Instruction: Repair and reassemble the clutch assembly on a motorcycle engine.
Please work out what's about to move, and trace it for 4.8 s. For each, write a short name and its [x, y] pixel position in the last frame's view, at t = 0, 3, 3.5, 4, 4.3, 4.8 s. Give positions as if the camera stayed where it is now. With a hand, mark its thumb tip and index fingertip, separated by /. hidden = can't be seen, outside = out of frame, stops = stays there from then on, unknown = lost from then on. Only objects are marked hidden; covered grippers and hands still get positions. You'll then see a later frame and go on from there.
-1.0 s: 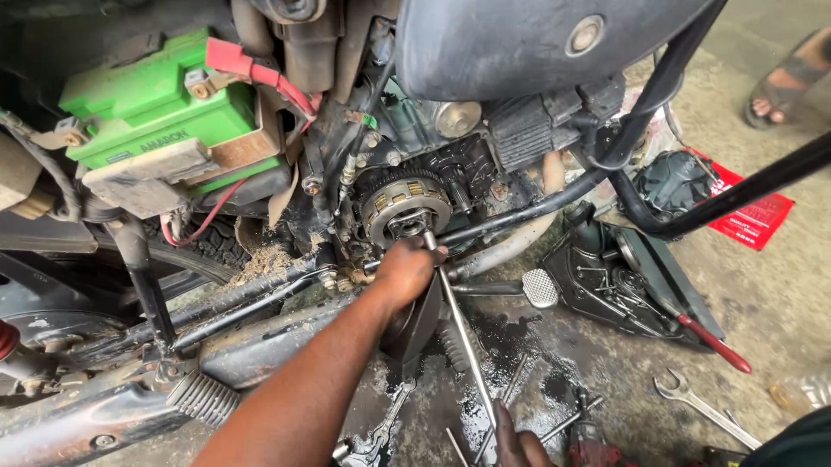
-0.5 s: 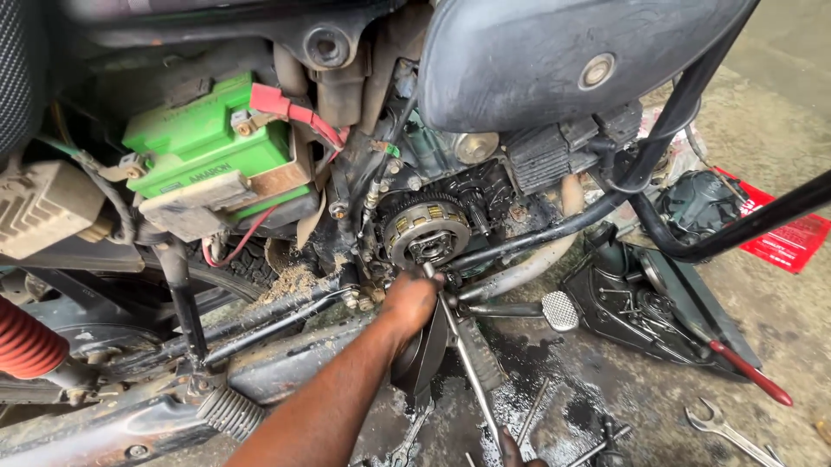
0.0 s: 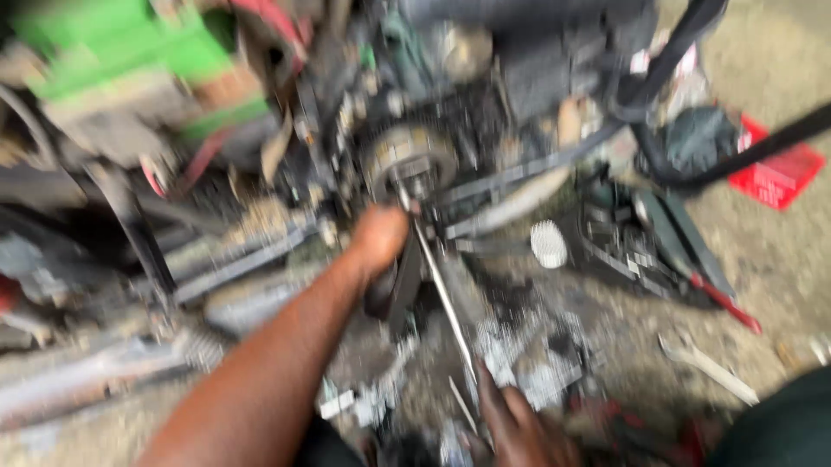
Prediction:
long T-handle socket wrench: [445, 301] [452, 278] [444, 285] [566, 329] [610, 345] hidden
dark metal tray: [396, 285] [396, 285] [396, 285] [396, 285] [396, 285] [451, 215]
left hand: [416, 214]/[404, 226] [427, 164]/[432, 178] [430, 175]/[427, 185] [462, 207]/[437, 231] [443, 178]/[433, 216] [386, 209]/[402, 227]

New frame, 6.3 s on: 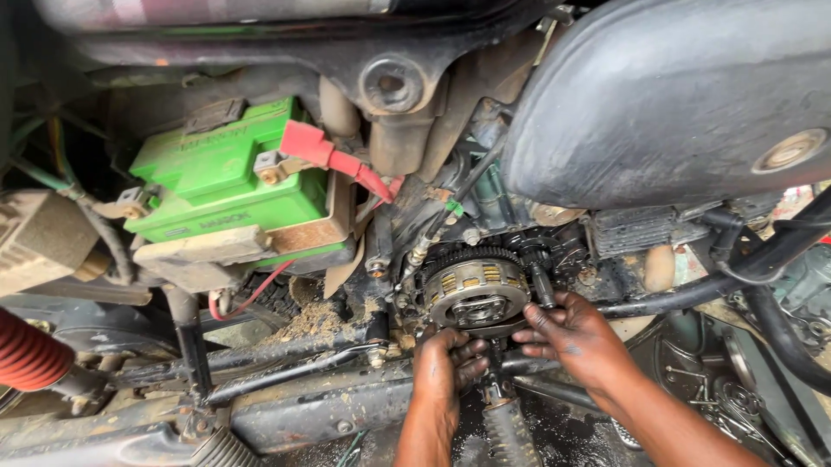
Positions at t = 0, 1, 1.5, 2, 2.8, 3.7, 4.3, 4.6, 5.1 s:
left hand: [455, 336]/[459, 333] [456, 341]/[452, 327] [468, 331]/[453, 313] [467, 322]/[453, 304] [472, 328]/[459, 309] [467, 335]/[453, 315] [469, 333]/[453, 312] [473, 332]/[459, 316] [480, 333]/[455, 303]
right hand: [529, 305]/[551, 297] [522, 319]/[509, 317] [516, 318]/[502, 317] unknown

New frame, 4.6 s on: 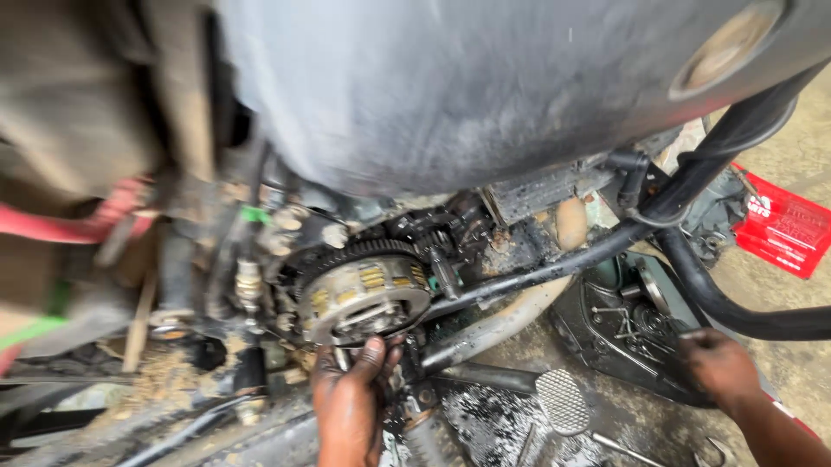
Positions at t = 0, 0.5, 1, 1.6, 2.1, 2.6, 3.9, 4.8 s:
right hand: [678, 348]/[677, 341] [717, 370]/[700, 369] [446, 312]/[449, 297] [434, 304]/[431, 290] [433, 303]/[435, 290] [437, 298]/[441, 291] [439, 289]/[433, 294] [438, 290]/[430, 297]

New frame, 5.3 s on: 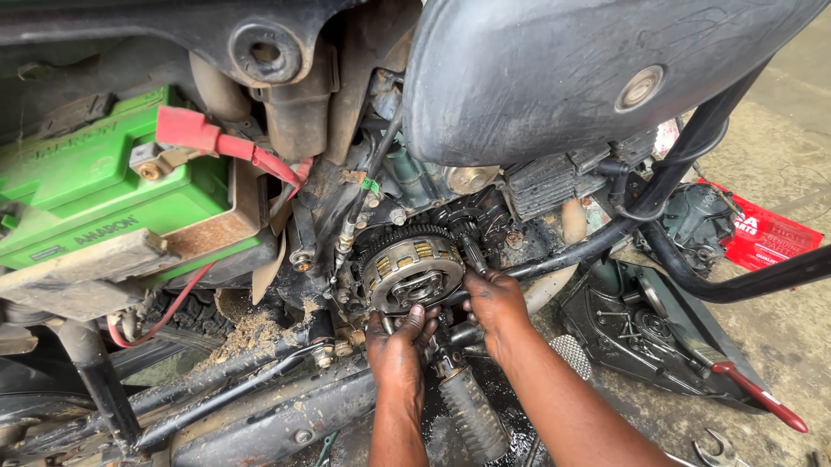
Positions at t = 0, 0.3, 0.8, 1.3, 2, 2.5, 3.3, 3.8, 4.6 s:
left hand: [419, 307]/[402, 294] [419, 307]/[403, 294] [421, 308]/[402, 294] [421, 308]/[406, 295] [422, 305]/[403, 292] [421, 307]/[397, 293] [404, 314]/[405, 294] stops
right hand: [465, 276]/[461, 280] [469, 272]/[465, 281] [469, 273]/[468, 282] [469, 272]/[463, 279] [474, 271]/[471, 271] [481, 287]/[473, 275] [458, 306]/[453, 301] [451, 301]/[460, 275] [452, 301]/[453, 272]

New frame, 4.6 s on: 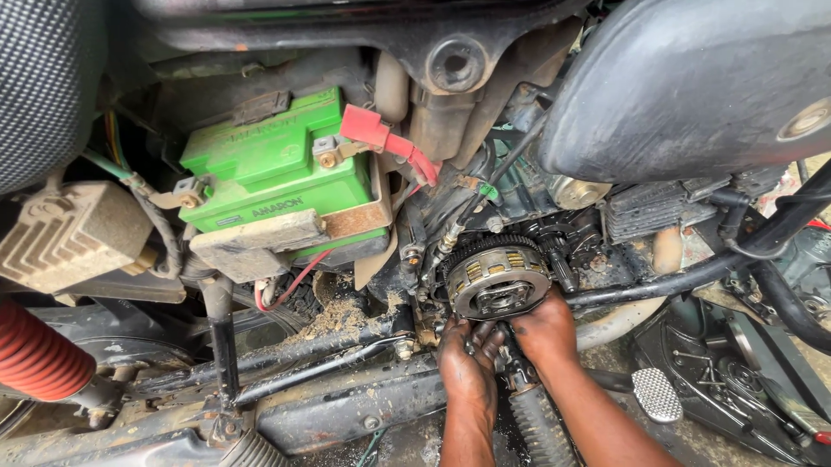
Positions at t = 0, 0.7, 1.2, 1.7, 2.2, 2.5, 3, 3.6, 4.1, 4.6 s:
left hand: [462, 326]/[466, 304] [463, 325]/[462, 302] [465, 324]/[459, 300] [466, 324]/[458, 298] [476, 329]/[460, 298] [478, 330]/[461, 297] [480, 328]/[465, 296] stops
right hand: [511, 315]/[516, 286] [501, 312]/[506, 299] [502, 315]/[510, 303] [505, 317]/[510, 307] [513, 320]/[514, 312] [512, 318]/[517, 312] [511, 314]/[514, 304] [508, 311]/[513, 305] [508, 318]/[514, 316] [506, 314]/[524, 322]

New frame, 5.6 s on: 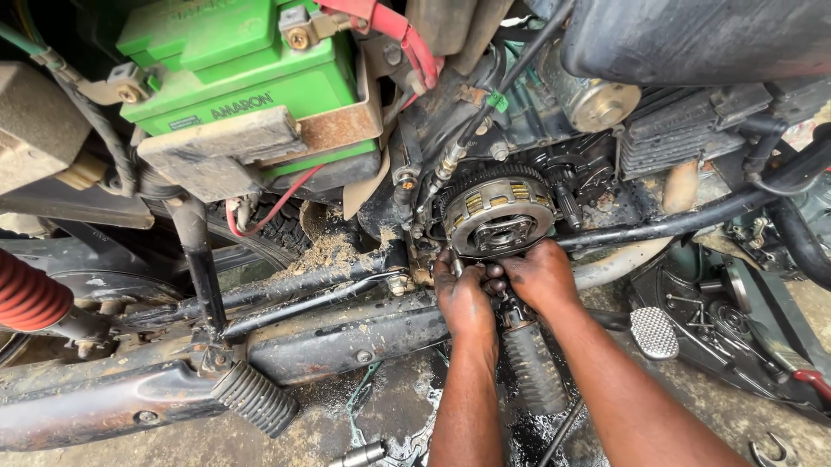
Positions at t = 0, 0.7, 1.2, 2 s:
left hand: [479, 269]/[459, 242] [451, 395]/[432, 374] [478, 446]/[464, 446] [497, 466]/[487, 453]
right hand: [499, 257]/[510, 258] [558, 329]/[542, 335] outside [622, 464]/[650, 448]

